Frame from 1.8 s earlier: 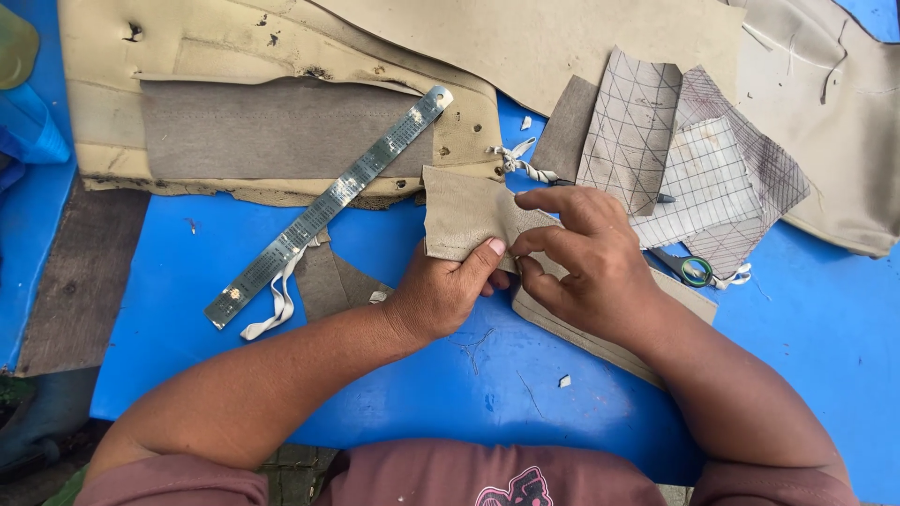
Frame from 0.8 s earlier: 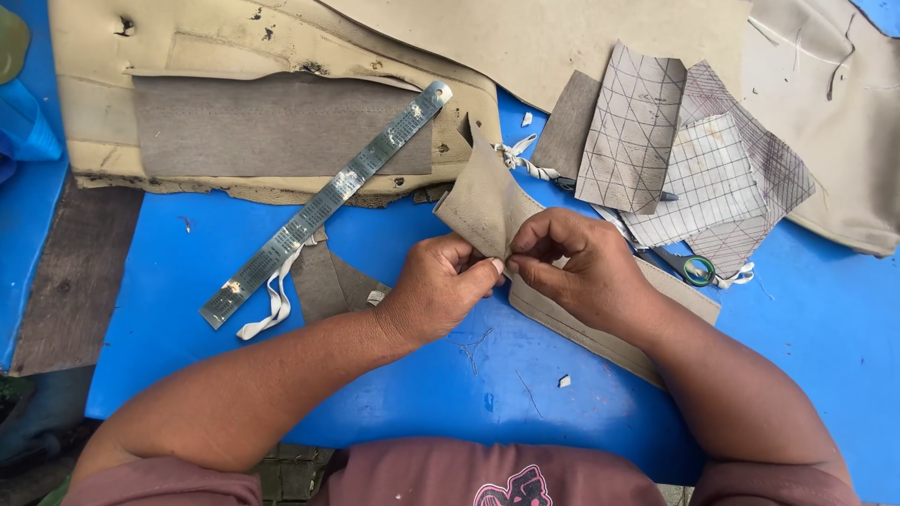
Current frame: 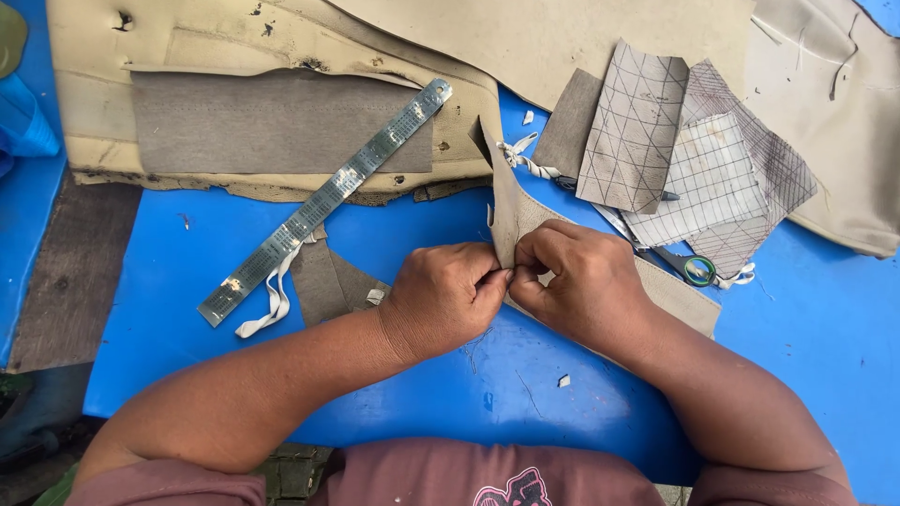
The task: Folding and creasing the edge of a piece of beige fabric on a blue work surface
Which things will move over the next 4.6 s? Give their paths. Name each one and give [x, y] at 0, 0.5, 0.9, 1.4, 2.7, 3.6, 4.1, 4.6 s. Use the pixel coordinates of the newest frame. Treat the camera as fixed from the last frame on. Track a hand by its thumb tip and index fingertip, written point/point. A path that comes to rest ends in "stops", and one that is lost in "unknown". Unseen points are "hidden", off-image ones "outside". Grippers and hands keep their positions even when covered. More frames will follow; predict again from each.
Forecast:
left hand: [504, 265]/[490, 285] [511, 255]/[499, 273] [497, 243]/[505, 271] [498, 245]/[504, 275] [493, 241]/[504, 270] [496, 241]/[491, 280] [487, 235]/[497, 266] [494, 243]/[499, 275]
right hand: [524, 257]/[526, 269] [525, 260]/[528, 267] [526, 251]/[531, 256] [529, 249]/[525, 257] [557, 240]/[550, 227] [542, 239]/[543, 250] [568, 225]/[560, 207] [552, 218]/[550, 224]

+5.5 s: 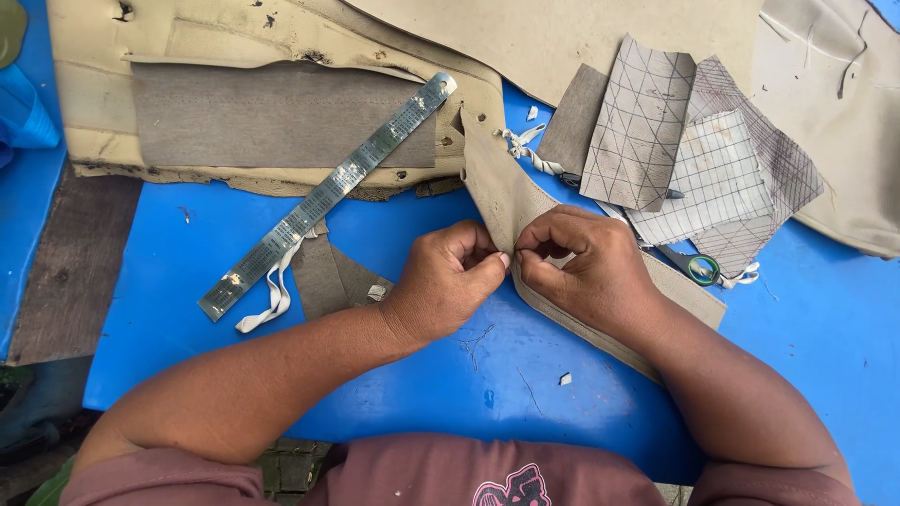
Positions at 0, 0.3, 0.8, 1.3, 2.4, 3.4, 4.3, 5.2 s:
left hand: [500, 257]/[501, 261] [502, 266]/[503, 274] [498, 256]/[506, 260] [511, 265]/[515, 265] [497, 230]/[512, 266] stops
right hand: [519, 253]/[525, 253] [526, 253]/[529, 263] [523, 247]/[527, 250] [531, 244]/[534, 262] [536, 241]/[533, 245] [558, 237]/[547, 221] [564, 232]/[557, 224] [553, 233]/[552, 226]

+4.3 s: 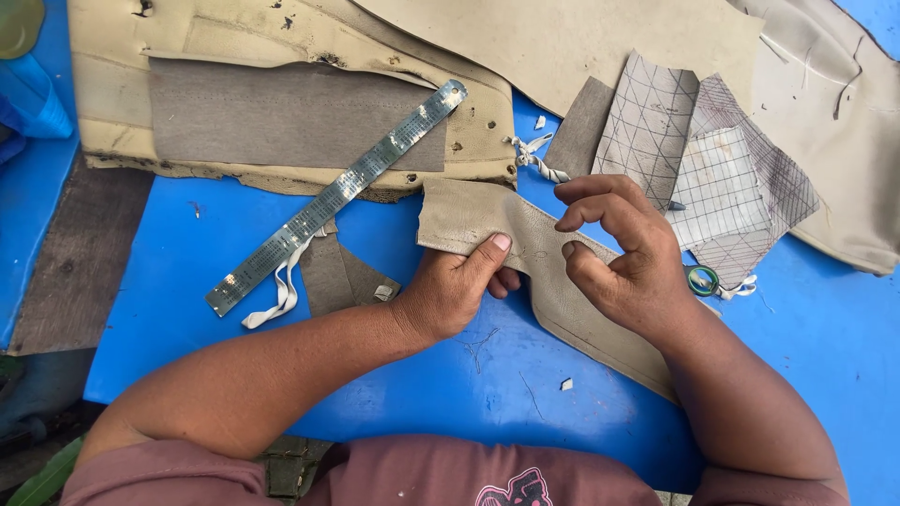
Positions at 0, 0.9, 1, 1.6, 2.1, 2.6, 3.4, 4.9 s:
beige stitched fabric strip: [550, 267] [551, 267] [566, 250] [551, 283] [548, 262] [550, 270] [542, 282] [555, 282]
left hand: [502, 235]/[517, 273] [504, 236]/[518, 274] [506, 239]/[519, 275] [518, 249]/[524, 278] [509, 244]/[519, 271] [510, 257]/[514, 282] [522, 268]/[512, 282] [518, 275]/[518, 286]
right hand: [571, 237]/[565, 228] [561, 237]/[560, 230] [536, 251]/[540, 234] [522, 241]/[538, 204] [543, 254]/[546, 229] [558, 243]/[580, 199] [543, 259]/[539, 253] [538, 271]/[541, 269]

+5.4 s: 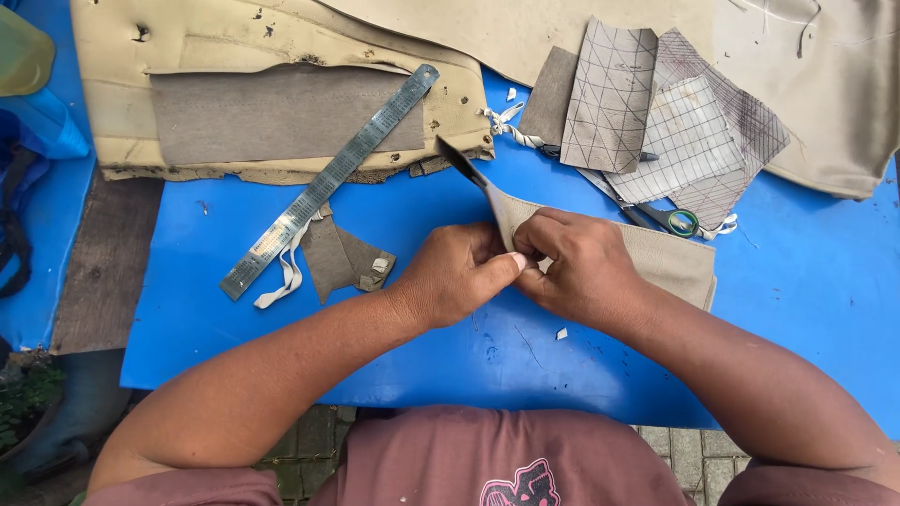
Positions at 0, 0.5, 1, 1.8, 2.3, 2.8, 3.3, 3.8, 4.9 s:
left hand: [523, 254]/[507, 270] [505, 238]/[512, 269] [510, 246]/[518, 273] [508, 243]/[520, 270] [508, 245]/[520, 271] [509, 247]/[524, 269] [518, 249]/[528, 275] [506, 246]/[519, 273] [500, 242]/[514, 265]
right hand: [518, 250]/[527, 260] [548, 250]/[542, 240] [542, 251]/[538, 251] [542, 252]/[539, 250] [551, 249]/[548, 246] [549, 239]/[548, 244] [534, 250]/[535, 256] [565, 233]/[564, 232] [597, 188]/[622, 163]

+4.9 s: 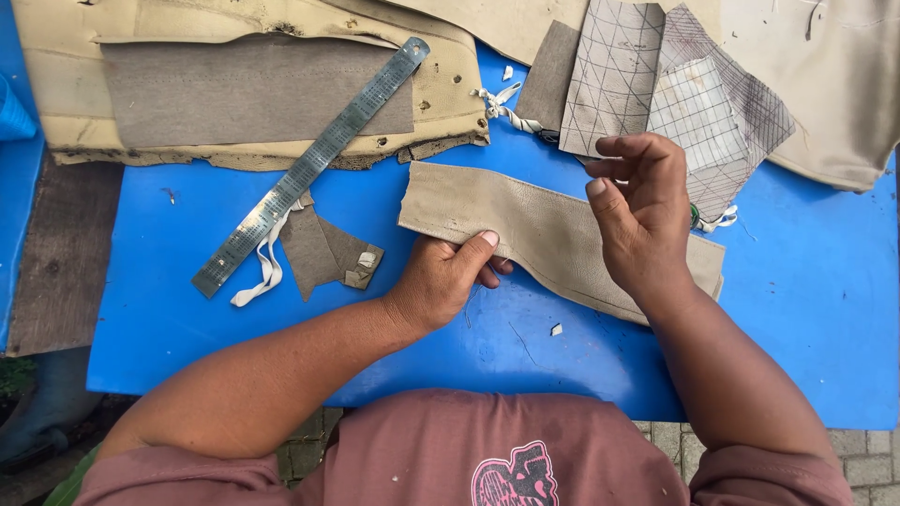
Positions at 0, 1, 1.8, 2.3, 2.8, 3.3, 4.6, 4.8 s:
left hand: [494, 234]/[508, 259] [507, 253]/[514, 253] [507, 253]/[514, 260] [509, 261]/[513, 266] [503, 237]/[512, 268] [510, 240]/[515, 272] [498, 232]/[513, 262] [507, 243]/[517, 272]
right hand: [598, 178]/[626, 152] [546, 240]/[545, 234] [552, 234]/[552, 234] [527, 245]/[533, 257] [527, 250]/[528, 251] [534, 241]/[534, 250] [554, 226]/[556, 219] [527, 240]/[514, 218]

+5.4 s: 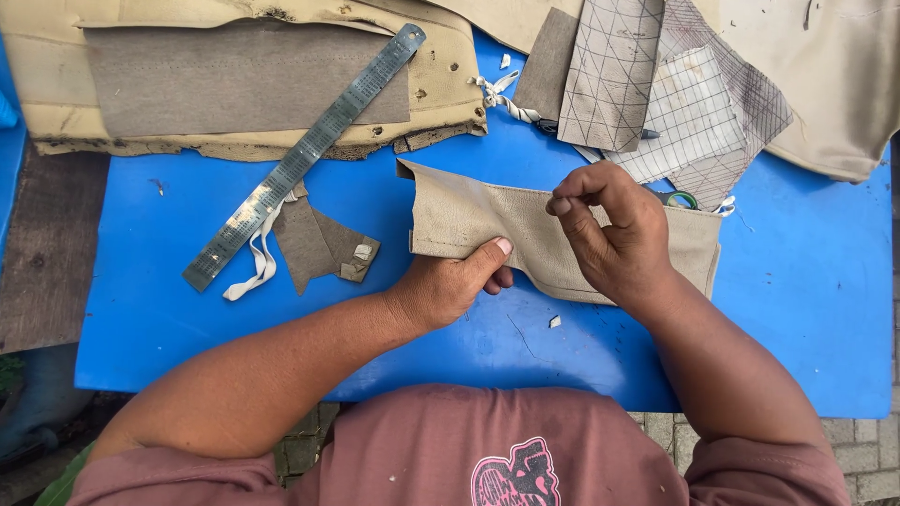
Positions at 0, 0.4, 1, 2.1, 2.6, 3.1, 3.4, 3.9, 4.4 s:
beige stitched fabric strip: [555, 242] [559, 238] [556, 234] [557, 237] [552, 232] [554, 230] [559, 229] [566, 222] [554, 223]
left hand: [503, 242]/[512, 270] [501, 238]/[510, 267] [499, 233]/[511, 264] [505, 236]/[514, 267] [496, 230]/[507, 262] [512, 230]/[497, 223] [492, 231]/[496, 243] [525, 262]/[522, 265] [499, 247]/[502, 263]
right hand: [556, 201]/[555, 199] [528, 242]/[524, 252] [549, 233]/[547, 228] [531, 236]/[528, 242] [562, 217]/[597, 180] [507, 232]/[501, 207] [535, 205]/[532, 202] [528, 227]/[513, 216] [543, 232]/[536, 219]

